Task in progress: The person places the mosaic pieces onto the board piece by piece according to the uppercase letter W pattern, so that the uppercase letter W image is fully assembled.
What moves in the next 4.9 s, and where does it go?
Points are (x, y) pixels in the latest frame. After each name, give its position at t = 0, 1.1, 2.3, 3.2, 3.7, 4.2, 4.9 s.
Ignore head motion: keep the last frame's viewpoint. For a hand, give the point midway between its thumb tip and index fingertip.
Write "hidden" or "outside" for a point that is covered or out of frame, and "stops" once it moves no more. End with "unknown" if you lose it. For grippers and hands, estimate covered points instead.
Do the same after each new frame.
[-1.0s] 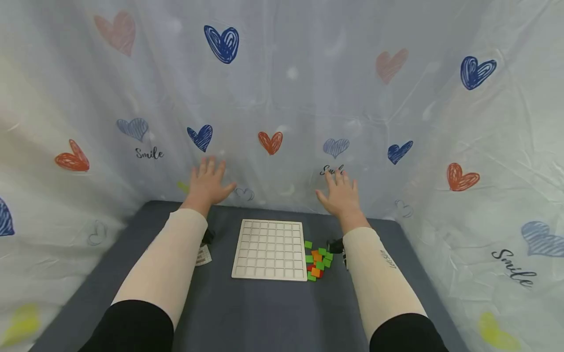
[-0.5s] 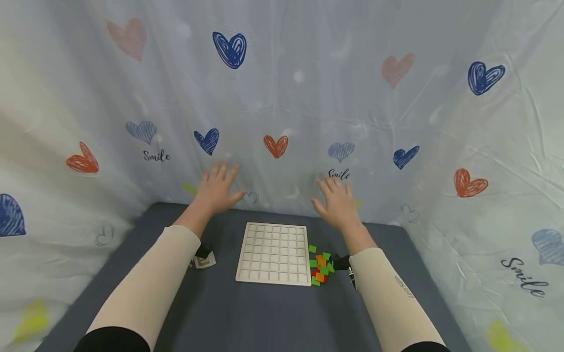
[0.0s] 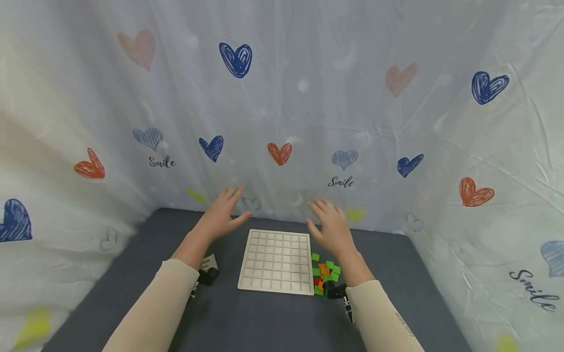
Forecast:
green square tile: (316, 257) (316, 257) (316, 257) (320, 258) (321, 249) (313, 247) (297, 258)
left hand: (244, 200) (244, 228) (244, 253) (245, 262) stops
right hand: (306, 212) (313, 237) (315, 258) (319, 260) (319, 252) (312, 249) (296, 260)

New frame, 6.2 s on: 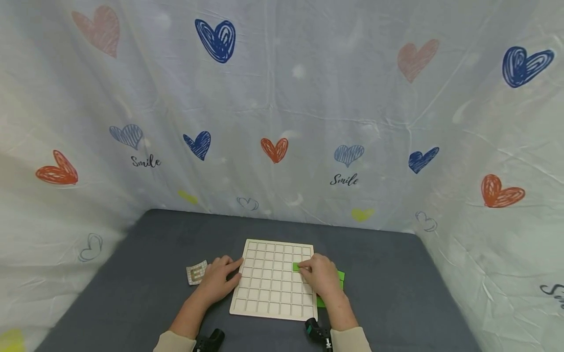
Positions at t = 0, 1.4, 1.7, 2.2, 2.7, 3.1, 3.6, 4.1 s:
right hand: (297, 269) (332, 267) (332, 277) (329, 277) stops

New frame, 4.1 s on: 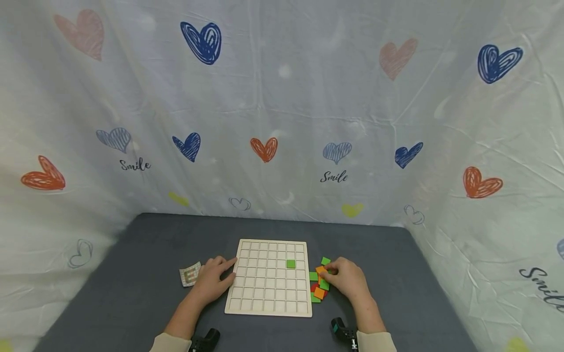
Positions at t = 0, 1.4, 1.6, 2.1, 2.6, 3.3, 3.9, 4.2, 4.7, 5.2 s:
orange square tile: (321, 271) (321, 270) (321, 269) (325, 258) (314, 254) (297, 262) (290, 278) (289, 277) stops
right hand: (320, 273) (322, 273) (322, 272) (323, 261) (312, 257) (293, 265) (287, 280) (287, 279) (288, 276) (288, 271)

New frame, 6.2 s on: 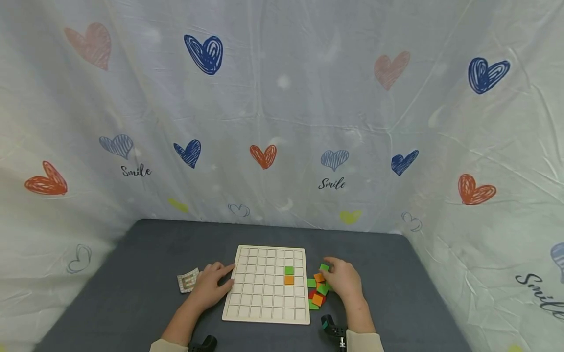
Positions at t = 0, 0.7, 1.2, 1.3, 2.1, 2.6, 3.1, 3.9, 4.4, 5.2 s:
green square tile: (324, 267) (323, 267) (327, 263) (327, 262) (316, 255) (297, 274) (288, 296) (288, 295) stops
right hand: (321, 266) (325, 270) (327, 265) (327, 263) (316, 258) (295, 277) (287, 299) (294, 302) (289, 297) (295, 284)

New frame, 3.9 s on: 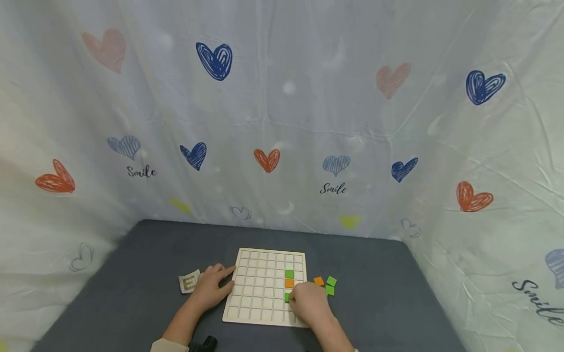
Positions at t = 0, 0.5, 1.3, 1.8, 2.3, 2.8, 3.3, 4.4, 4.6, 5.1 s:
red quarter-circle tile: (322, 303) (322, 303) (322, 303) (322, 303) (323, 304) (323, 305) (323, 301) (327, 294) (327, 293) (324, 277)
right hand: (295, 305) (289, 300) (296, 287) (318, 291) (314, 300) (322, 304) (321, 303) (328, 300) (328, 298) (326, 279)

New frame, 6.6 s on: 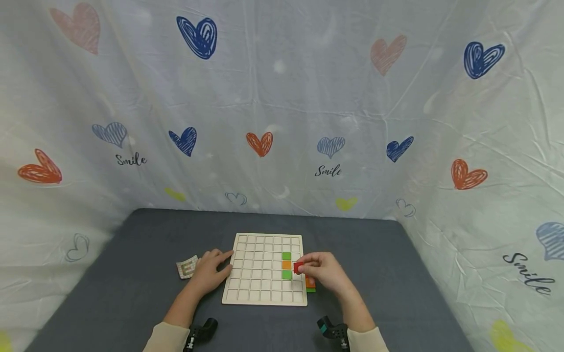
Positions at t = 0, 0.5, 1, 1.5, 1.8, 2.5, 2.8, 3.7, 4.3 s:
red quarter-circle tile: (298, 267) (287, 282) stops
right hand: (295, 268) (286, 281) (287, 283) (288, 285) (295, 274) (326, 263) (335, 268) (339, 269) (344, 269)

